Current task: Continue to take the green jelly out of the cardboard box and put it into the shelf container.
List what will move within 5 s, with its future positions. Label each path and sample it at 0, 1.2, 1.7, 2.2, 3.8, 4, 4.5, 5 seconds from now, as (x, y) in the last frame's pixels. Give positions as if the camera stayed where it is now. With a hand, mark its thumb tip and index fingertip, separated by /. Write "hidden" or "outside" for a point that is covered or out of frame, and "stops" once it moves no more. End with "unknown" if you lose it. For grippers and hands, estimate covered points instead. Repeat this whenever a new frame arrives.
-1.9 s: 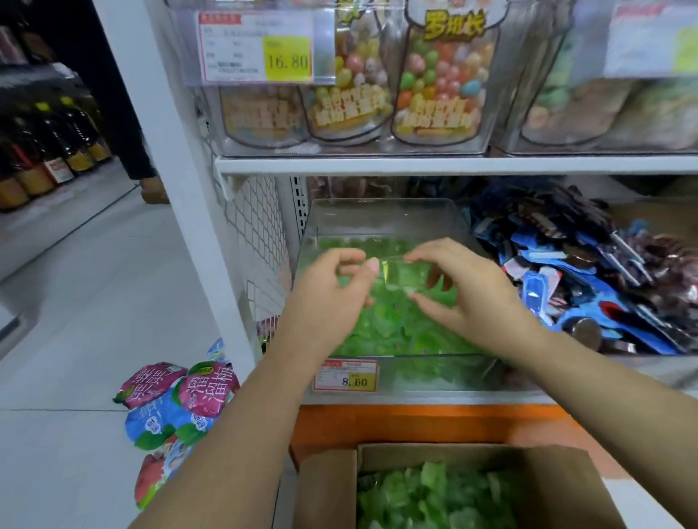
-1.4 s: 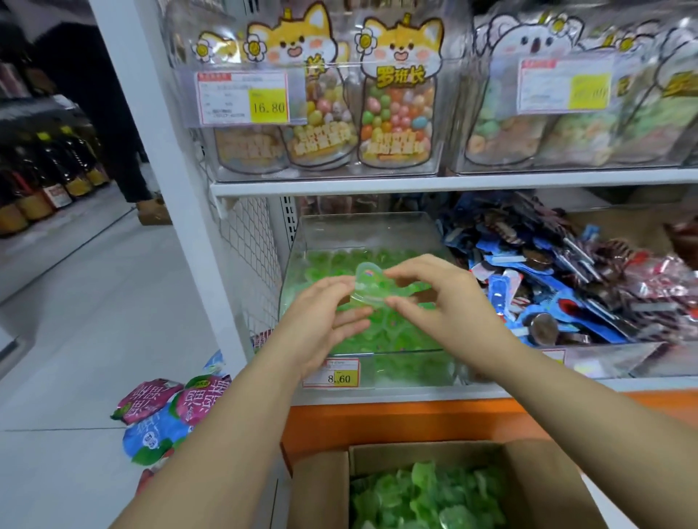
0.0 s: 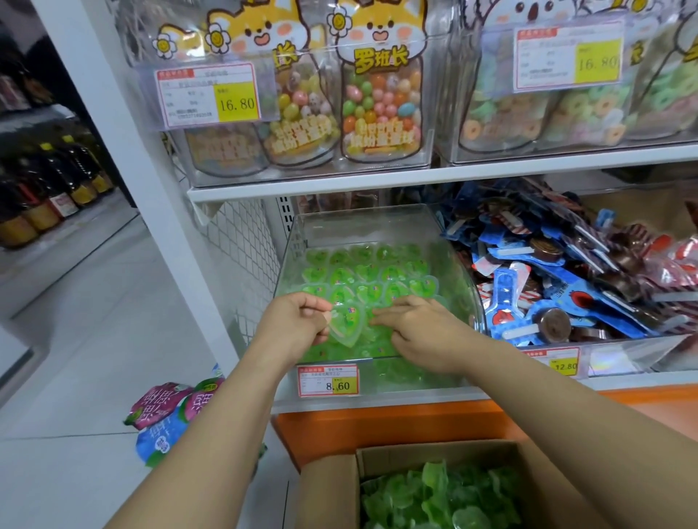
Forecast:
green heart-shaped jelly cup: (347, 323) (376, 341) stops
handful of green jelly cups: hidden hidden hidden hidden (403, 495) (399, 496) (392, 480) (407, 470)
handful of green jelly cups: hidden hidden hidden hidden outside outside (427, 526) (439, 507)
left hand: (326, 316)/(333, 311) (358, 335)/(366, 332) (366, 311)/(372, 309) (410, 509)/(407, 474) (414, 522)/(404, 502) outside/(414, 495) (398, 493)/(403, 459) (423, 495)/(426, 447)
right hand: (391, 329)/(363, 313) (422, 342)/(434, 362) (424, 364)/(414, 363) outside/(465, 485) outside/(415, 496) outside/(423, 493) outside/(425, 485) outside/(419, 469)

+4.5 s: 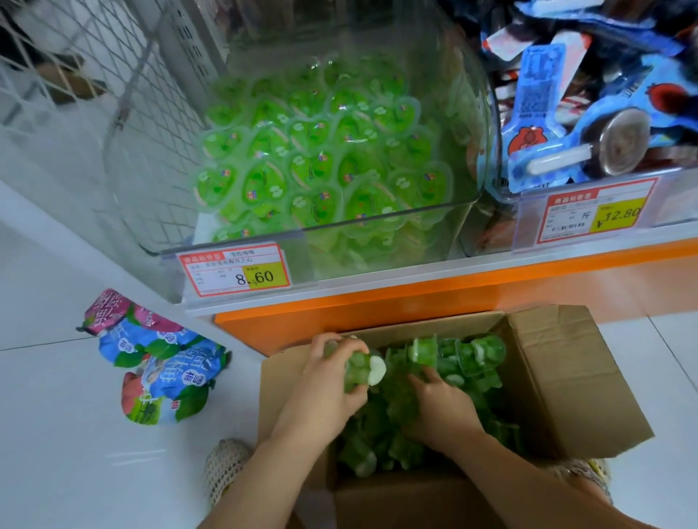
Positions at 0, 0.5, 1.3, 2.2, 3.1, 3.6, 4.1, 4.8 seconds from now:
handful of green jelly cups: (360, 369) (366, 375) (258, 81) (259, 64) hidden hidden hidden hidden
handful of green jelly cups: (402, 399) (412, 396) (326, 107) (320, 99) hidden hidden hidden hidden
green heart-shaped jelly cup: hidden hidden hidden hidden (220, 191) (233, 204) (237, 213) (237, 213)
green heart-shaped jelly cup: hidden hidden hidden hidden (351, 79) (351, 79) (359, 77) (369, 74)
left hand: (366, 381)/(373, 346) (388, 403)/(392, 345) (261, 109)/(252, 45) (259, 83)/(267, 7) (177, 149)/(211, 130) (213, 190)/(233, 158) (199, 212)/(236, 195) (231, 217)/(280, 223)
right hand: (398, 419)/(400, 362) (405, 435)/(390, 357) (314, 153)/(309, 65) (304, 117)/(298, 63) (183, 184)/(246, 174) (236, 174)/(267, 194) (279, 145)/(289, 149) (411, 70)/(372, 72)

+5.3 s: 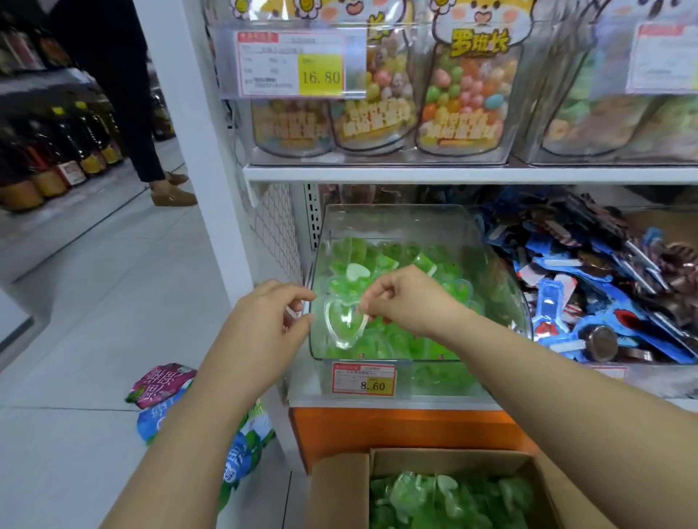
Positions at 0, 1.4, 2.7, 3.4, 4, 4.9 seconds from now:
green heart-shaped jelly cup: (345, 322) (340, 344) (340, 344) hidden hidden hidden
green heart-shaped jelly cup: (357, 273) (354, 274) hidden (340, 292) (342, 289) hidden
left hand: (308, 311)/(320, 294) (304, 317)/(316, 299) (330, 272)/(346, 260) (317, 290)/(334, 274) (316, 291)/(334, 277) (352, 258)/(355, 234)
right hand: (360, 304)/(361, 312) (366, 286)/(358, 259) (411, 293)/(396, 274) (353, 299)/(351, 306) (359, 296)/(363, 302) (396, 255)/(389, 242)

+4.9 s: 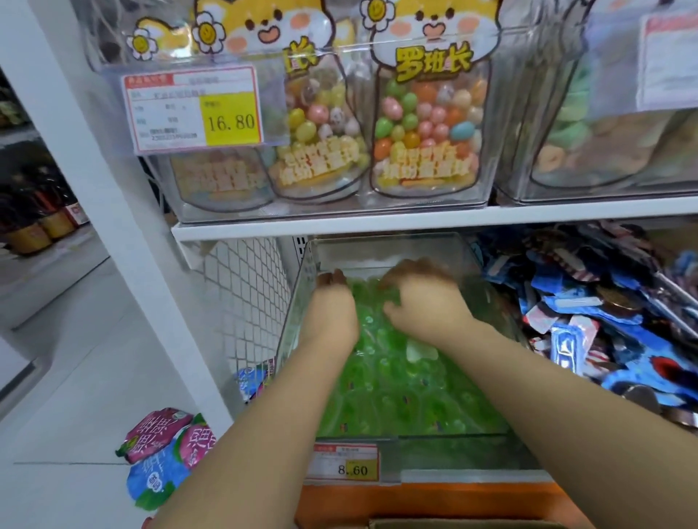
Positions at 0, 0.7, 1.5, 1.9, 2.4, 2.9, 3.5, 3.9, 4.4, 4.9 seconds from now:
green heart-shaped jelly cup: (376, 290) (323, 276) (322, 280) (322, 280) hidden hidden hidden hidden hidden hidden
green heart-shaped jelly cup: hidden hidden hidden (397, 303) (372, 272) (360, 274) (352, 276) stops
green heart-shaped jelly cup: hidden hidden hidden hidden hidden hidden hidden (421, 298) (394, 272) (384, 273)
left hand: (334, 302)/(339, 273) (290, 274)/(303, 258) (361, 292)/(369, 271) (389, 319)/(401, 293) (362, 275)/(366, 262) (313, 276)/(330, 263) (309, 280)/(328, 264) (335, 292)/(351, 273) (343, 308)/(357, 269) (342, 312)/(357, 267)
right hand: (382, 297)/(375, 282) (329, 263)/(334, 283) (405, 294)/(406, 289) (392, 312)/(405, 289) (378, 277)/(376, 262) (375, 278)/(376, 276) (381, 266)/(379, 273) (425, 301)/(423, 288) (392, 276)/(397, 262) (399, 280)/(391, 274)

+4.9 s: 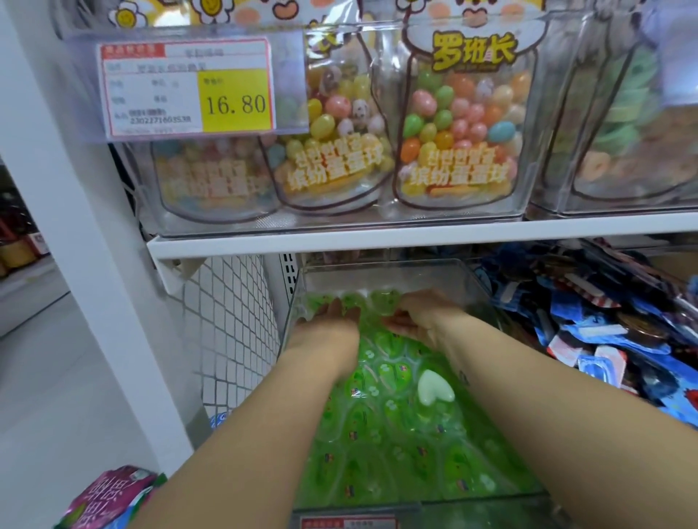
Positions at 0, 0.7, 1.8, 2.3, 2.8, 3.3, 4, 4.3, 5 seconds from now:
green heart-shaped jelly cup: (434, 387) (434, 387) (418, 336) (411, 339) (416, 312) (411, 308) (413, 304) hidden hidden
left hand: (339, 346)/(355, 295) (339, 342)/(352, 293) (399, 336)/(401, 333) (382, 313)/(389, 300) (367, 329)/(386, 285) (368, 332)/(385, 285) (348, 353)/(358, 298) (353, 348)/(359, 294) (354, 343)/(358, 291)
right hand: (399, 309)/(391, 302) (402, 308)/(403, 313) (430, 316)/(408, 324) (428, 338)/(430, 341) (428, 316)/(433, 311) (423, 320)/(428, 311) (430, 336)/(414, 310) (402, 345)/(392, 297) (397, 338)/(387, 289)

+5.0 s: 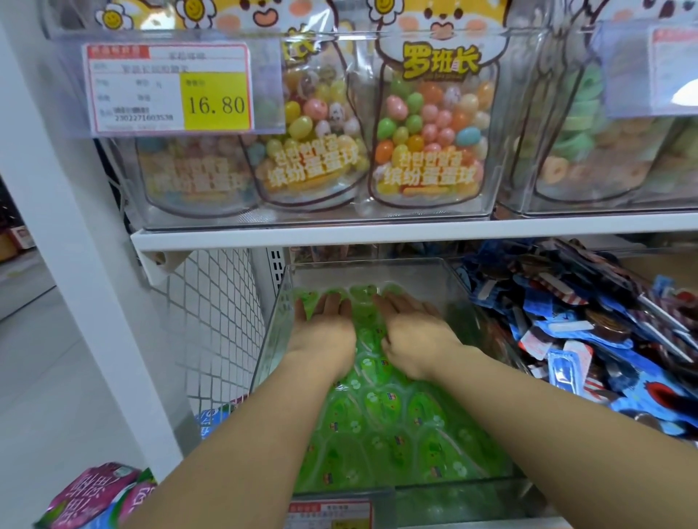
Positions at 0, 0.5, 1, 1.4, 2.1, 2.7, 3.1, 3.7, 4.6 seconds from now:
bunch of green jelly cups: hidden hidden hidden outside outside outside outside outside (408, 405)
left hand: (338, 339)/(343, 288) (372, 333)/(379, 291) outside outside outside outside outside outside (383, 414)/(357, 362)
right hand: (380, 334)/(371, 286) (400, 348)/(387, 320) outside outside outside outside outside outside (419, 452)/(419, 393)

